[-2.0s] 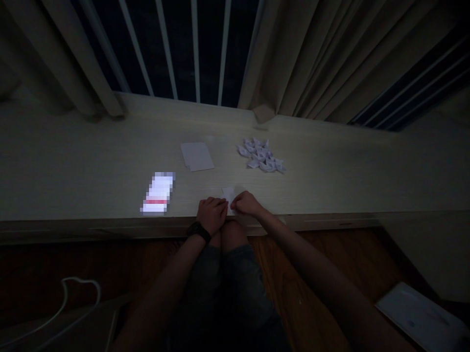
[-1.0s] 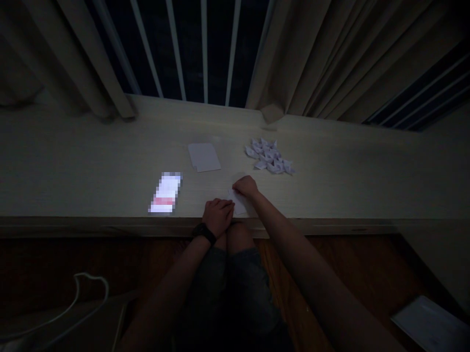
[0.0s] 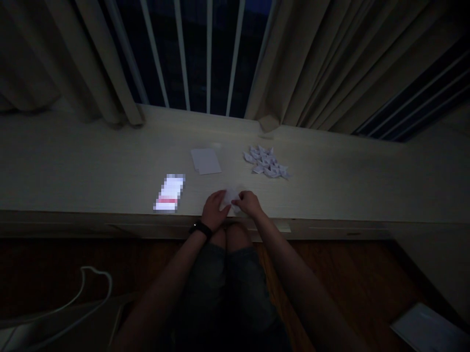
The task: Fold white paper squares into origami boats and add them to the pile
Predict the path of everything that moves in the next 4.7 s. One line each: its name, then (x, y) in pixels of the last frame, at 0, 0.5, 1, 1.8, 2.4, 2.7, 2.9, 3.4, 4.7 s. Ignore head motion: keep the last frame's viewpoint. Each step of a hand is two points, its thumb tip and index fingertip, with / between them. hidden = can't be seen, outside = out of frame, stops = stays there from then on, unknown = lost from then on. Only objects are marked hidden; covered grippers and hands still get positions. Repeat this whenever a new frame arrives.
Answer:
folded white origami paper: (231, 199) (232, 189) (233, 195) (233, 199) (234, 197) (234, 197) (234, 197) (234, 201) (234, 208)
left hand: (229, 205)/(228, 192) (227, 188)/(222, 190) (226, 195)/(223, 194) (233, 198)/(231, 198) (232, 200)/(227, 203) (232, 200)/(228, 201) (233, 199)/(227, 201) (238, 202)/(231, 203) (238, 206)/(233, 207)
right hand: (234, 201)/(238, 200) (239, 192)/(242, 188) (240, 196)/(239, 199) (239, 198)/(238, 196) (240, 199)/(242, 200) (238, 200)/(241, 200) (238, 200)/(241, 199) (239, 198)/(243, 191) (239, 194)/(240, 200)

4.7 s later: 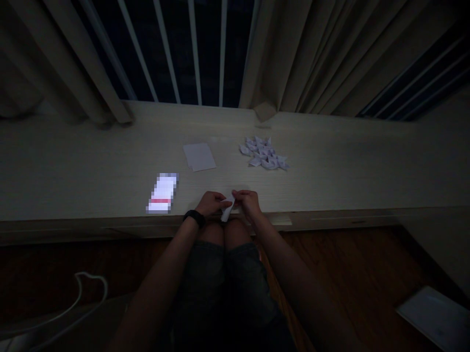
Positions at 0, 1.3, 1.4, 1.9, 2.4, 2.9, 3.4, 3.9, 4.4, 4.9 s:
folded white origami paper: (228, 206) (225, 206) (225, 205) (225, 206) (223, 204) (223, 203) stops
left hand: (232, 203)/(228, 205) (227, 195)/(226, 199) (227, 194)/(225, 199) (227, 196)/(225, 201) (224, 193)/(222, 198) (223, 191)/(221, 196) (228, 198)/(218, 197) (225, 195)/(217, 198) (225, 194)/(218, 199) (225, 195)/(215, 202)
right hand: (232, 191)/(234, 197) (225, 200)/(228, 203) (225, 199)/(228, 203) (227, 199)/(229, 203) (225, 202)/(227, 206) stops

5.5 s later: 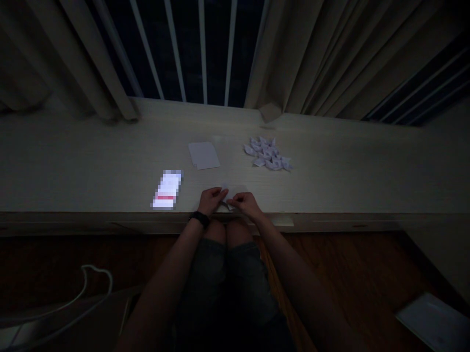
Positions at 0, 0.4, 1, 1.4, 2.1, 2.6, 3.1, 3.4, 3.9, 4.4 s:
left hand: (229, 191)/(224, 198) (233, 199)/(231, 202) (237, 204)/(234, 201) (229, 191)/(226, 193) (220, 187)/(218, 189) (216, 184)/(218, 186) (228, 195)/(226, 194) (225, 193)/(224, 193) (225, 192)/(223, 192) (226, 201)/(229, 202)
right hand: (228, 201)/(232, 205) (233, 192)/(234, 196) (235, 184)/(235, 193) (230, 198)/(231, 202) (235, 194)/(236, 198) (240, 190)/(241, 196) (233, 197)/(231, 197) (230, 196)/(228, 197) (242, 196)/(239, 188) (239, 197)/(237, 197)

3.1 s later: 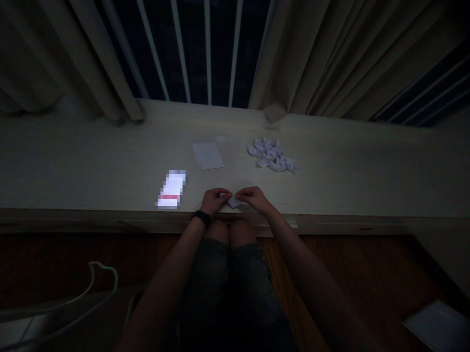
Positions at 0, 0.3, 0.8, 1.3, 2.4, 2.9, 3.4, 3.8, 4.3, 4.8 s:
folded white origami paper: (234, 200) (232, 199) (235, 196) (237, 201) (234, 185) stops
left hand: (232, 195)/(229, 194) (229, 194)/(227, 194) (229, 192)/(227, 192) (230, 202)/(232, 202) (232, 194)/(231, 190) (233, 194)/(231, 189) (234, 196)/(233, 188) (234, 193)/(235, 183) stops
right hand: (237, 197)/(235, 198) (233, 196)/(232, 197) (246, 196)/(243, 188) (243, 198)/(240, 198) (242, 188)/(244, 177) (235, 191)/(232, 189) (238, 192)/(235, 190) (238, 192)/(233, 189) (237, 190)/(233, 193) (235, 190)/(230, 189)

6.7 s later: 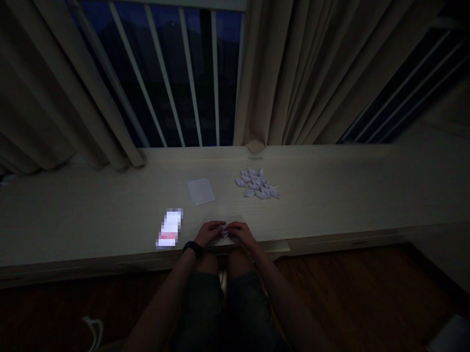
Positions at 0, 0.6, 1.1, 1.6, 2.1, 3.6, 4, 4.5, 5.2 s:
right hand: (229, 230)/(226, 230) (234, 231)/(230, 231) (235, 232)/(231, 232) (234, 232)/(231, 232) (235, 232)/(232, 232) (232, 234)/(231, 219) stops

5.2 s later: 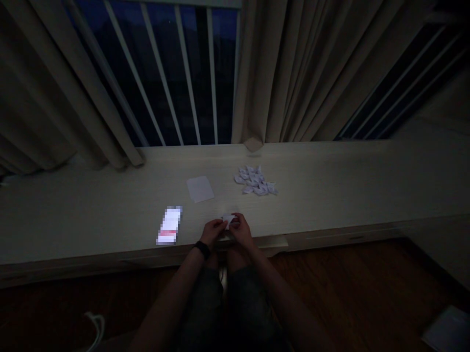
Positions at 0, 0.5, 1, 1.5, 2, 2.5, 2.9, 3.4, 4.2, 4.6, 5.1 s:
right hand: (230, 226)/(232, 215) (230, 222)/(229, 218) (228, 230)/(228, 224) (230, 224)/(230, 221) (230, 224)/(230, 221) (229, 224)/(230, 226) (229, 222)/(231, 226) stops

